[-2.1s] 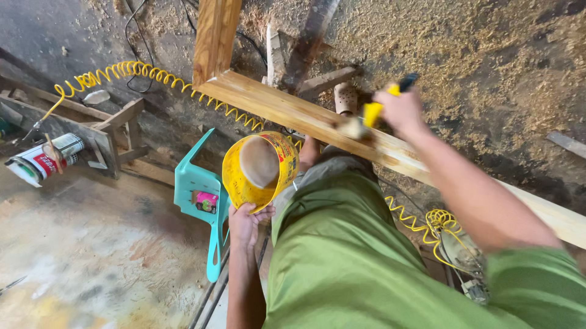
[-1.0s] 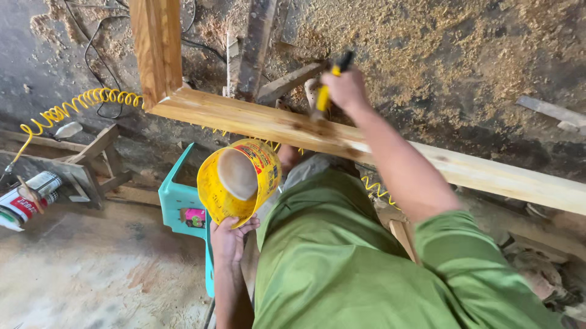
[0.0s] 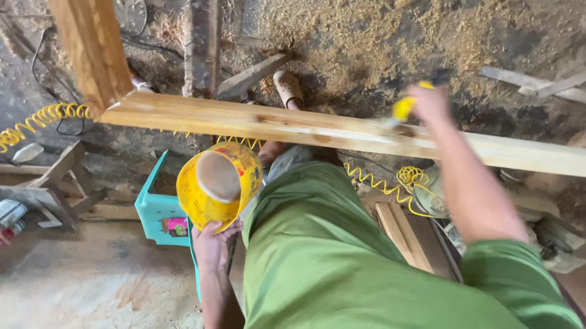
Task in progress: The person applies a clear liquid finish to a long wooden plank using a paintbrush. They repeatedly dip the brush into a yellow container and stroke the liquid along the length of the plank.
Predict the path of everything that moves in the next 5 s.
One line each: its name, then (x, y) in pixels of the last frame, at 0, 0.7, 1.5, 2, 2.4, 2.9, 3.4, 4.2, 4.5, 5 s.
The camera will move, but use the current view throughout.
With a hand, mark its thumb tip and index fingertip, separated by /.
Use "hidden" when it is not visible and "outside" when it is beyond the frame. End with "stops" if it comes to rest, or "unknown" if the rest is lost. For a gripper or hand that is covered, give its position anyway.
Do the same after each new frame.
yellow plastic container: (220, 185) (242, 156) (254, 152) (228, 162) (229, 166) (241, 170) (243, 170) (246, 172) (248, 175) (259, 164)
paintbrush with yellow and black handle: (406, 106) (249, 159) (313, 127) (316, 66) (486, 95) (285, 68) (446, 99) (412, 78) (317, 69) (370, 83)
left hand: (218, 222)/(222, 211) (225, 189)/(211, 158) (237, 187)/(226, 158) (227, 200)/(233, 189) (228, 205)/(234, 192) (246, 208)/(252, 194) (248, 207)/(253, 193) (251, 211)/(255, 196) (253, 215)/(257, 199) (257, 205)/(264, 192)
right hand: (407, 92)/(413, 99) (246, 162)/(251, 154) (330, 111)/(333, 116) (327, 49)/(331, 55) (495, 82)/(501, 87) (283, 54)/(293, 60) (441, 85)/(446, 81) (411, 64)/(422, 60) (315, 56)/(319, 59) (368, 72)/(375, 69)

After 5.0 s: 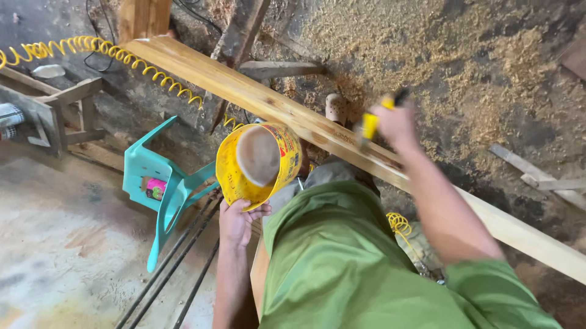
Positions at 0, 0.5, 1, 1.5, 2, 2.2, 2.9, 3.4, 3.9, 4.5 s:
yellow plastic container: (258, 164) (244, 166) (243, 167) (243, 168) (237, 162) (235, 163) (189, 145) (188, 114) (198, 112) (200, 111)
paintbrush with yellow and black handle: (375, 119) (374, 109) (304, 84) (300, 73) (303, 72) (349, 99) (356, 141) (374, 151) (301, 111) (397, 149)
left hand: (247, 201)/(256, 191) (237, 204)/(248, 193) (236, 205)/(246, 194) (235, 206)/(244, 194) (232, 201)/(242, 191) (229, 202)/(238, 191) (183, 182)/(191, 171) (181, 149)/(186, 138) (192, 143)/(198, 133) (191, 141)/(197, 130)
right hand: (375, 109)/(382, 108) (377, 95)/(382, 97) (301, 82)/(305, 80) (310, 61)/(313, 66) (313, 60)/(316, 64) (351, 86)/(353, 91) (349, 134)/(353, 133) (386, 156)/(387, 160) (297, 112)/(302, 120) (396, 144)/(392, 145)

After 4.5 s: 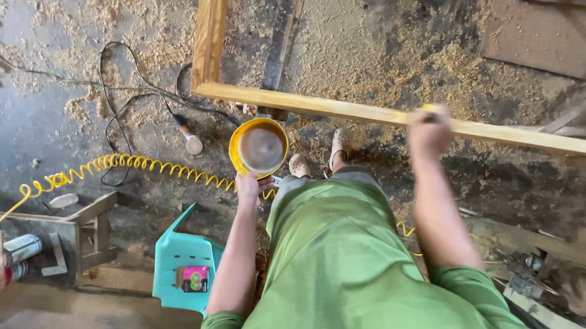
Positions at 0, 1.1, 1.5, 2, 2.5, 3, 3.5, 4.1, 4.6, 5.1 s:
yellow plastic container: (259, 148) (218, 141) (200, 148) (178, 194) (194, 195) (191, 187) (197, 185) (207, 182) stops
paintbrush with yellow and black handle: (428, 113) (277, 105) (253, 13) outside outside outside (199, 46) (201, 98) (282, 98) (191, 91)
left hand: (255, 173)/(257, 165) (213, 163)/(213, 155) (201, 170)/(205, 163) (198, 189)/(204, 183) (201, 187)/(206, 181) (197, 205)/(201, 197) (199, 212)/(204, 202) (206, 208)/(207, 197) (210, 205)/(213, 194) (210, 206)/(214, 197)
right hand: (426, 109)/(423, 113) (288, 99)/(288, 99) (271, 9)/(262, 7) outside unknown

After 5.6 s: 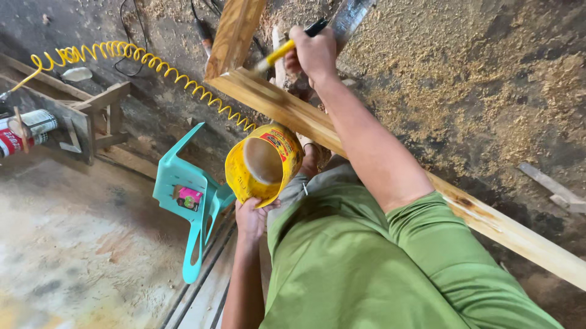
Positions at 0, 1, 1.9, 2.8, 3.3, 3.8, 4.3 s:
yellow plastic container: (262, 164) (268, 164) (291, 161) (350, 181) (357, 175) (347, 150) (347, 147)
paintbrush with yellow and black handle: (282, 51) (464, 150) (508, 195) (506, 221) (463, 188) (469, 130) (476, 148)
left hand: (257, 198)/(262, 185) (258, 197)/(264, 185) (275, 189)/(281, 180) (329, 216)/(331, 194) (339, 214)/(340, 188) (333, 195)/(340, 182) (331, 186)/(335, 170)
right hand: (286, 38)/(280, 49) (466, 135)/(466, 141) (521, 196)/(511, 196) (546, 229)/(531, 209) (481, 190)/(475, 177) (513, 127)/(500, 124) (501, 146)/(491, 142)

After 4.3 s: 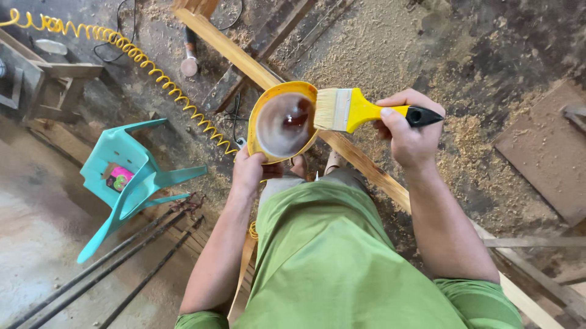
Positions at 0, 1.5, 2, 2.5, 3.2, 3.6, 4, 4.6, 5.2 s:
yellow plastic container: (284, 122) (182, 136) (179, 134) (178, 127) (181, 125) (179, 132) (176, 141) (351, 152) (367, 141)
paintbrush with yellow and black handle: (367, 111) (387, 176) (411, 225) (379, 201) (419, 240) (361, 182) (410, 210) (413, 218) (395, 188)
left hand: (265, 156)/(272, 144) (190, 162)/(201, 153) (185, 159)/(198, 151) (181, 153)/(195, 144) (186, 150)/(199, 141) (181, 159)/(193, 150) (172, 183)/(188, 176) (323, 175)/(330, 164) (337, 165)/(344, 156)
right hand: (384, 110)/(378, 107) (398, 168)/(396, 169) (423, 212)/(422, 214) (391, 202)/(389, 201) (427, 239)/(425, 236) (369, 180)/(370, 181) (421, 202)/(419, 202) (427, 212)/(430, 214) (407, 181)/(405, 188)

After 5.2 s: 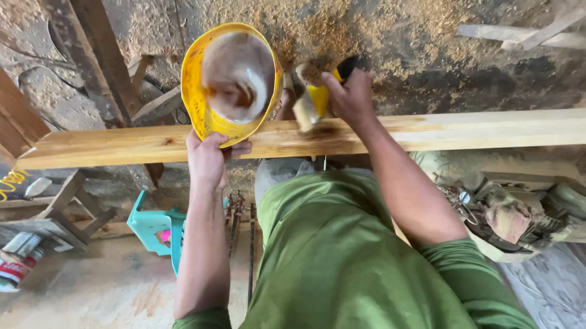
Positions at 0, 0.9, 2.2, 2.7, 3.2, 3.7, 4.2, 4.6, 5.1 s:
yellow plastic container: (233, 84) (272, 91) (248, 92) (237, 92) (259, 96) (251, 92) (246, 86) (251, 88) (282, 88)
paintbrush with yellow and black handle: (320, 96) (359, 110) (324, 104) (461, 95) (434, 93) (384, 92) (334, 100) (428, 102) (424, 102)
left hand: (224, 137)/(226, 119) (250, 140)/(253, 115) (233, 142)/(237, 123) (225, 140)/(226, 119) (239, 140)/(242, 115) (233, 139)/(238, 119) (232, 136)/(235, 117) (234, 137)/(238, 117) (256, 134)/(259, 108)
right hand: (324, 80)/(330, 87) (363, 99)/(369, 104) (326, 102)/(333, 96) (450, 101)/(459, 91) (421, 90)/(429, 85) (371, 93)/(380, 87) (340, 94)/(346, 90) (425, 103)/(430, 95) (432, 94)/(441, 92)

